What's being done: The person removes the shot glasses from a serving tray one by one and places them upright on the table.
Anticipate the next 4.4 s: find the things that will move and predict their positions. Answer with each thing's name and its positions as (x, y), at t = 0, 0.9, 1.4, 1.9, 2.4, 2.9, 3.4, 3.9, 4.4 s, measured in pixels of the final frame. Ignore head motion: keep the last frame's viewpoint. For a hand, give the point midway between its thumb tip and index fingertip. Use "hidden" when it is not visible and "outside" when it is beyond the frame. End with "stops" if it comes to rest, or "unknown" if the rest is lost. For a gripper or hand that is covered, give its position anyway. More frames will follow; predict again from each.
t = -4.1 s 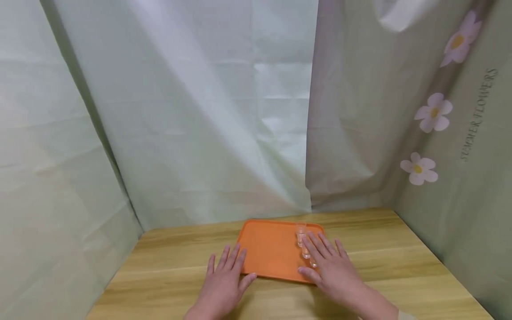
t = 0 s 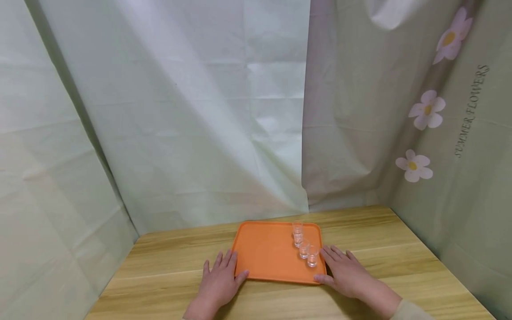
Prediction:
orange serving tray: (278, 252) (276, 253) (275, 254) (272, 257) stops
left hand: (233, 264) (231, 271) (230, 277) (226, 280) (224, 283) (224, 282) (222, 272) (219, 265) (217, 264)

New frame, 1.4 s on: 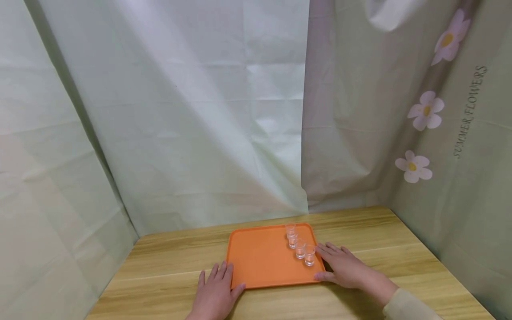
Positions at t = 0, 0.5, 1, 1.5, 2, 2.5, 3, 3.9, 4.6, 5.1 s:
left hand: (229, 278) (226, 281) (224, 284) (224, 283) (222, 273) (219, 266) (217, 265) (213, 268) stops

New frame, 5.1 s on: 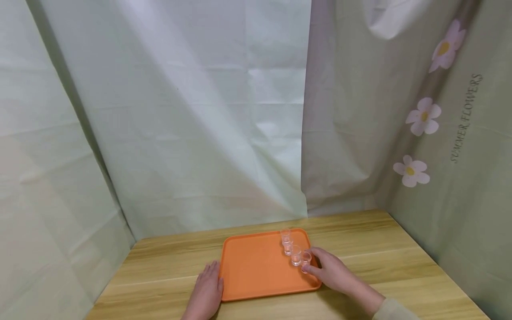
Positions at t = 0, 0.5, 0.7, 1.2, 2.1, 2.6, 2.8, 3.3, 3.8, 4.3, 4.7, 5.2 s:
clear shot glass: (306, 261) (307, 262) (309, 262) (315, 255) (327, 240) (325, 237) stops
right hand: (294, 264) (296, 265) (298, 263) (303, 254) (315, 238) (317, 236) (316, 237) (315, 236) (317, 231) (313, 230) (306, 231) (294, 237)

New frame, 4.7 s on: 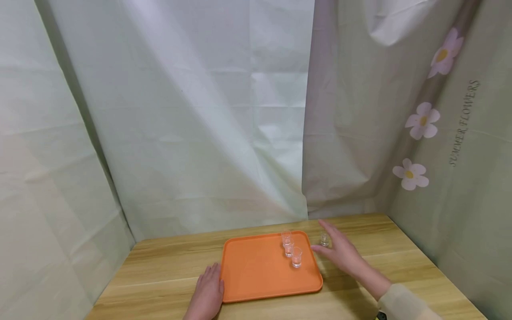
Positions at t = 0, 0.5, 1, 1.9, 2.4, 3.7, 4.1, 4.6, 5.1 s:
clear shot glass: (297, 259) (297, 259) (297, 259) (296, 257) (297, 257) (303, 258) (309, 255) (322, 254) (331, 251)
right hand: (307, 233) (295, 238) (286, 247) (285, 255) (286, 257) (292, 257) (299, 255) (311, 254) (320, 250)

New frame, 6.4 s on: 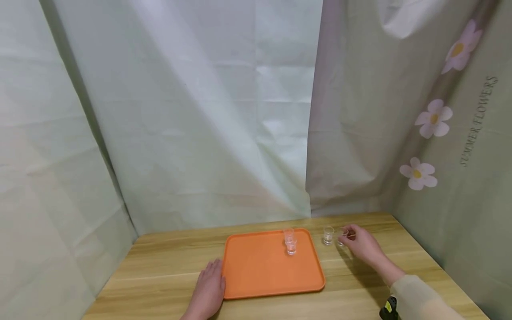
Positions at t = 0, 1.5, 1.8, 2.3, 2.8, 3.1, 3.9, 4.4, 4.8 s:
right hand: (333, 236) (330, 226) (319, 225) (302, 231) (289, 238) (286, 240) (283, 247) stops

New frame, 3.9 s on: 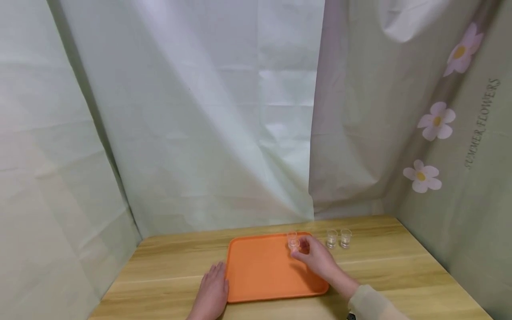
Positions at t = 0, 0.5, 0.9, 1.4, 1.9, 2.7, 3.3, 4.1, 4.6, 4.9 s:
clear shot glass: (294, 250) (294, 250) (294, 249) (294, 250) (302, 250) (317, 250) (331, 251) (337, 255) stops
right hand: (286, 250) (286, 249) (285, 250) (286, 250) (293, 249) (307, 248) (320, 251) (328, 255) stops

